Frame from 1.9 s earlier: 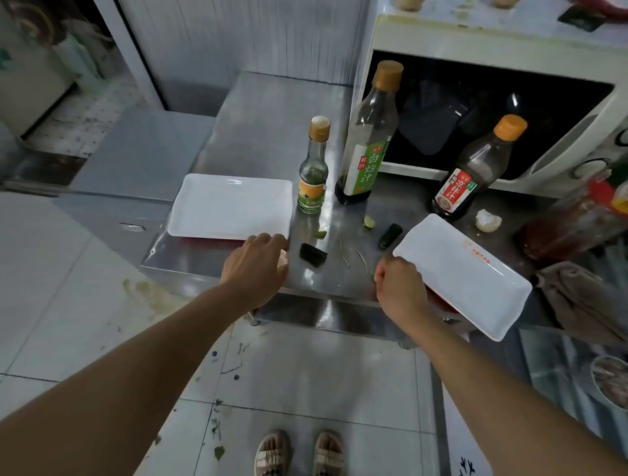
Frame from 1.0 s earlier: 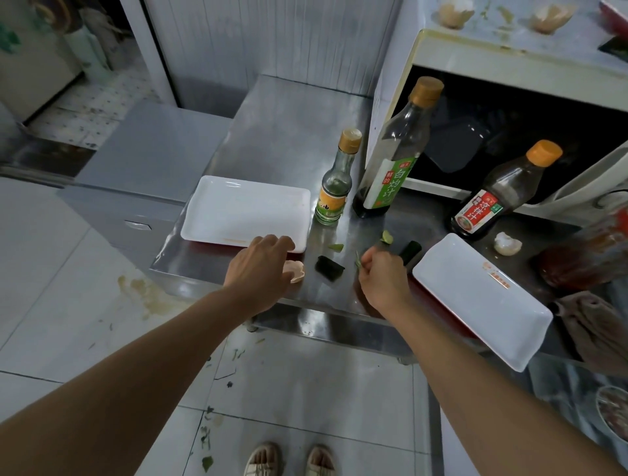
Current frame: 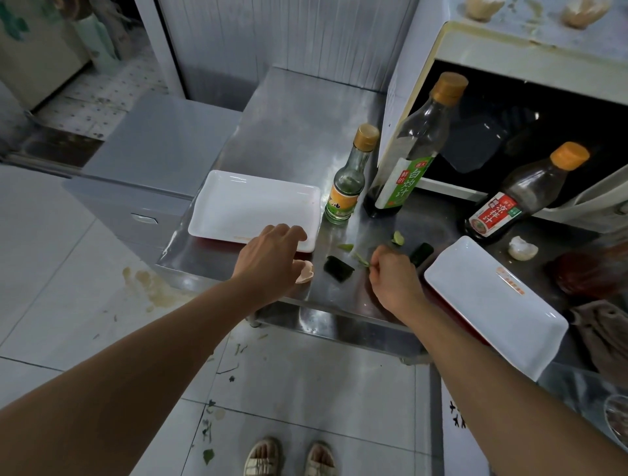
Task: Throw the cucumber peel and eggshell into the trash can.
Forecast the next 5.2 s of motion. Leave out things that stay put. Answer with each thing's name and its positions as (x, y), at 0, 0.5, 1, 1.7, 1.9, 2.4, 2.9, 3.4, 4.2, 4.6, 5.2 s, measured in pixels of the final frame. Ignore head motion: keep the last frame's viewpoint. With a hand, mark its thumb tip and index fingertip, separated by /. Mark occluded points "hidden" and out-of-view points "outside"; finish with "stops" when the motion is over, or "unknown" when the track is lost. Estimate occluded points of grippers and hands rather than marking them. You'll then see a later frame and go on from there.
thin green vegetable scraps: (364, 262) (350, 246) (346, 243) (404, 224) (394, 232) (391, 236) (406, 233) (443, 242) (485, 252) (487, 253) (488, 257)
short dark cucumber peel chunk: (339, 268) (339, 268) (339, 268) (339, 268) (339, 268) (339, 268) (339, 268) (344, 272) (405, 248) (409, 243) (414, 248)
left hand: (308, 257)/(304, 232) (305, 253)/(300, 227) (304, 250)/(302, 225) (327, 250)/(326, 224) (329, 251)/(327, 225) (325, 251)/(323, 226) (331, 256)/(334, 230) (347, 270)/(358, 253) (410, 254)/(410, 241) (417, 248)/(414, 232) (423, 256)/(419, 232)
right hand: (377, 261)/(377, 262) (353, 241)/(352, 241) (343, 247)/(345, 241) (410, 229)/(408, 232) (396, 234)/(396, 233) (392, 240)/(385, 228) (400, 238)/(400, 230) (432, 246)/(432, 236) (476, 253)/(474, 244) (477, 253)/(477, 246) (478, 257)/(479, 247)

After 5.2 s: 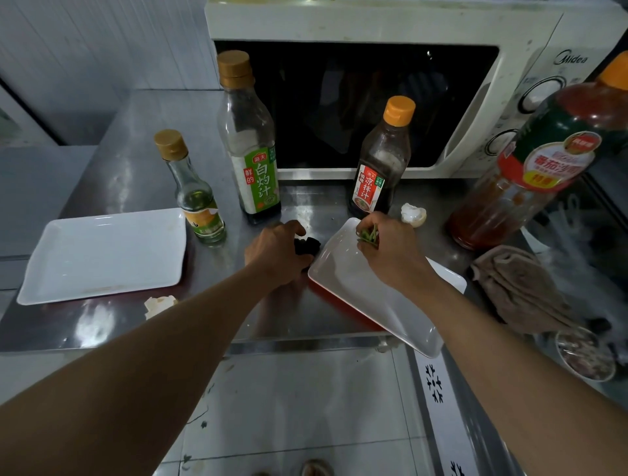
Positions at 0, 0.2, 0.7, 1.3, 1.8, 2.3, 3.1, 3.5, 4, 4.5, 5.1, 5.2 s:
thin green vegetable scraps: (368, 236) (369, 237) (371, 238) (371, 214) (402, 146) (440, 23) outside outside outside outside outside outside
short dark cucumber peel chunk: (301, 245) (304, 247) (303, 247) (275, 214) (261, 151) (238, 35) outside outside outside outside outside outside
long dark cucumber peel piece: (311, 246) (313, 248) (312, 250) (289, 214) (282, 154) (266, 45) outside outside outside outside outside outside
left hand: (310, 252)/(303, 227) (312, 250)/(309, 232) (307, 254)/(303, 240) (281, 226)/(287, 208) (270, 169)/(282, 142) (244, 69)/(279, 13) outside outside outside outside outside outside
right hand: (359, 239)/(359, 227) (361, 240)/(361, 229) (364, 241)/(361, 231) (367, 220)/(359, 209) (398, 153)/(385, 136) (426, 32)/(417, 4) outside outside outside outside outside outside

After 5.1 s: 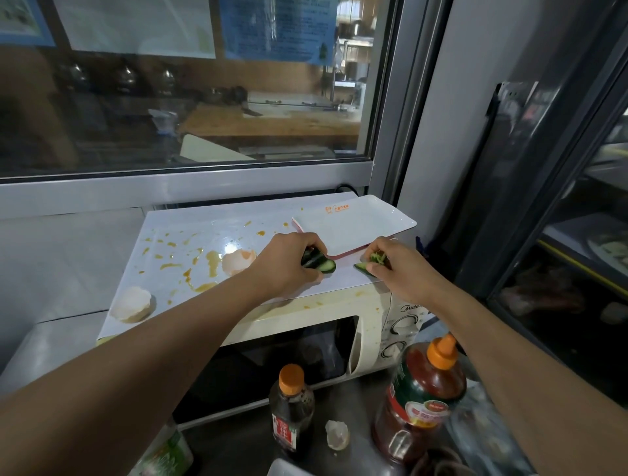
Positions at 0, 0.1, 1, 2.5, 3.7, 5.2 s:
thin green vegetable scraps: (378, 258) (376, 259) (373, 263) (385, 253) (427, 325) hidden
short dark cucumber peel chunk: (310, 255) (311, 256) (308, 261) (310, 263) (303, 309) hidden
long dark cucumber peel piece: (316, 260) (316, 261) (314, 266) (317, 268) (312, 317) hidden
green cucumber peel strip: (327, 266) (327, 266) (325, 271) (327, 273) (326, 329) hidden
pointed light green cucumber wedge: (363, 267) (363, 267) (364, 267) (372, 257) (399, 323) hidden
left hand: (323, 274)/(325, 254) (324, 274)/(326, 254) (321, 280)/(323, 257) (328, 280)/(325, 257) (321, 343)/(328, 302) unknown
right hand: (367, 261)/(364, 257) (365, 262)/(363, 258) (359, 273)/(364, 263) (370, 261)/(365, 250) (395, 335)/(392, 308) unknown

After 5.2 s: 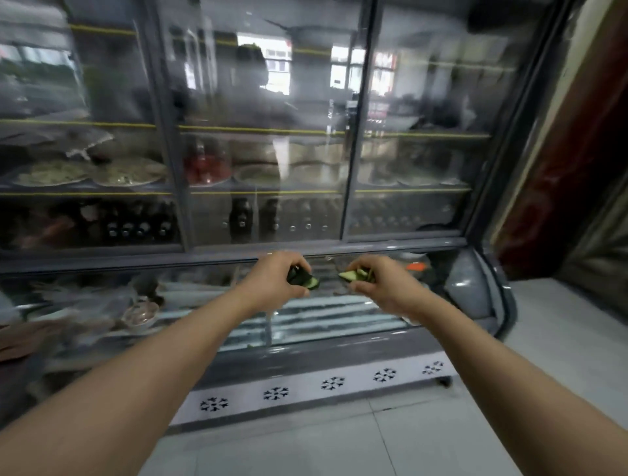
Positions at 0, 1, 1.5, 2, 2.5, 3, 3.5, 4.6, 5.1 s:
thin green vegetable scraps: (363, 274) outside outside outside outside outside outside (549, 176) (536, 189)
short dark cucumber peel chunk: (296, 275) (605, 276) outside outside outside outside (613, 195) (547, 184) (544, 198)
long dark cucumber peel piece: (302, 279) (611, 281) outside outside outside outside (615, 196) (547, 184) (544, 198)
green cucumber peel strip: (311, 283) (620, 287) outside outside outside outside (618, 197) (548, 184) (542, 197)
pointed light green cucumber wedge: (349, 276) outside outside outside outside outside outside (548, 178) (537, 191)
left hand: (310, 292)/(311, 273) (619, 291)/(621, 280) outside outside outside outside (620, 199)/(616, 196) (550, 185)/(545, 183) (546, 198)/(540, 197)
right hand: (347, 284)/(346, 272) outside outside outside outside outside outside (551, 179)/(546, 178) (539, 191)/(535, 191)

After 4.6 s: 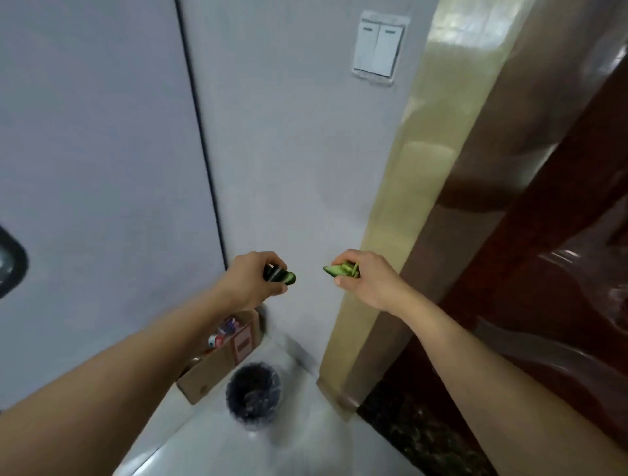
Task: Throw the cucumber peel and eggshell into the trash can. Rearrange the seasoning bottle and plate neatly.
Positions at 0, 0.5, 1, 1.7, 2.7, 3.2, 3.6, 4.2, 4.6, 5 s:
thin green vegetable scraps: (350, 269) (291, 275) (267, 280) (262, 333) (258, 385) hidden hidden hidden hidden hidden
short dark cucumber peel chunk: (271, 273) (227, 297) (222, 310) (236, 365) hidden hidden hidden hidden hidden hidden
long dark cucumber peel piece: (279, 276) (234, 298) (228, 309) (239, 362) hidden hidden hidden hidden hidden hidden
green cucumber peel strip: (289, 278) (243, 297) (235, 306) (242, 359) hidden hidden hidden hidden hidden hidden
pointed light green cucumber wedge: (336, 270) (279, 279) (258, 284) (256, 338) (255, 389) hidden hidden hidden hidden hidden
left hand: (287, 285)/(285, 269) (243, 305)/(238, 290) (238, 312)/(230, 302) (247, 361)/(235, 359) (246, 399)/(238, 391) (249, 401)/(240, 390) (239, 391)/(223, 378) (194, 367)/(171, 350) (126, 395)/(84, 377) outside
right hand: (335, 277)/(331, 268) (279, 284)/(274, 277) (257, 289)/(252, 282) (255, 343)/(251, 338) (258, 393)/(249, 382) (266, 392)/(252, 376) (263, 376)/(245, 359) (237, 331)/(205, 321) (189, 327)/(137, 314) (45, 377)/outside

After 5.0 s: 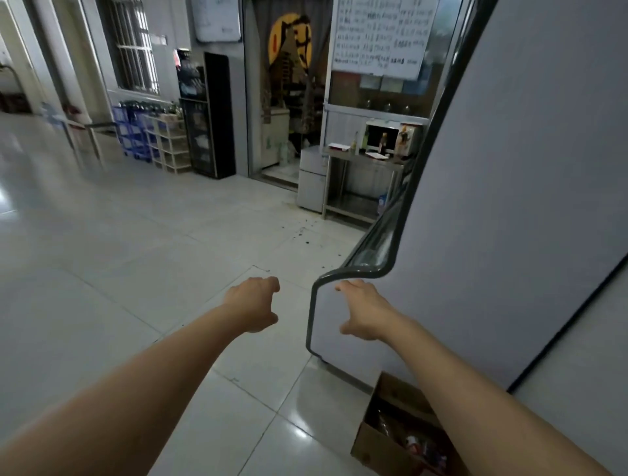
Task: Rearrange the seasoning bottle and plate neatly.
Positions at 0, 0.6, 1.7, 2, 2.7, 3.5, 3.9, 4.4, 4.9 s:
left hand: (275, 313)/(276, 282) (199, 224)/(205, 204) (228, 156)/(231, 147) (238, 145)/(242, 137) (281, 133)/(284, 127) (312, 124)/(315, 121) (325, 126)/(327, 123) (338, 129)/(339, 126) (341, 136)/(342, 134)
right hand: (340, 324)/(336, 283) (246, 231)/(255, 200) (251, 162)/(257, 146) (258, 150)/(266, 137) (296, 138)/(301, 128) (323, 127)/(330, 121) (337, 128)/(342, 123) (350, 129)/(354, 125) (351, 134)/(356, 132)

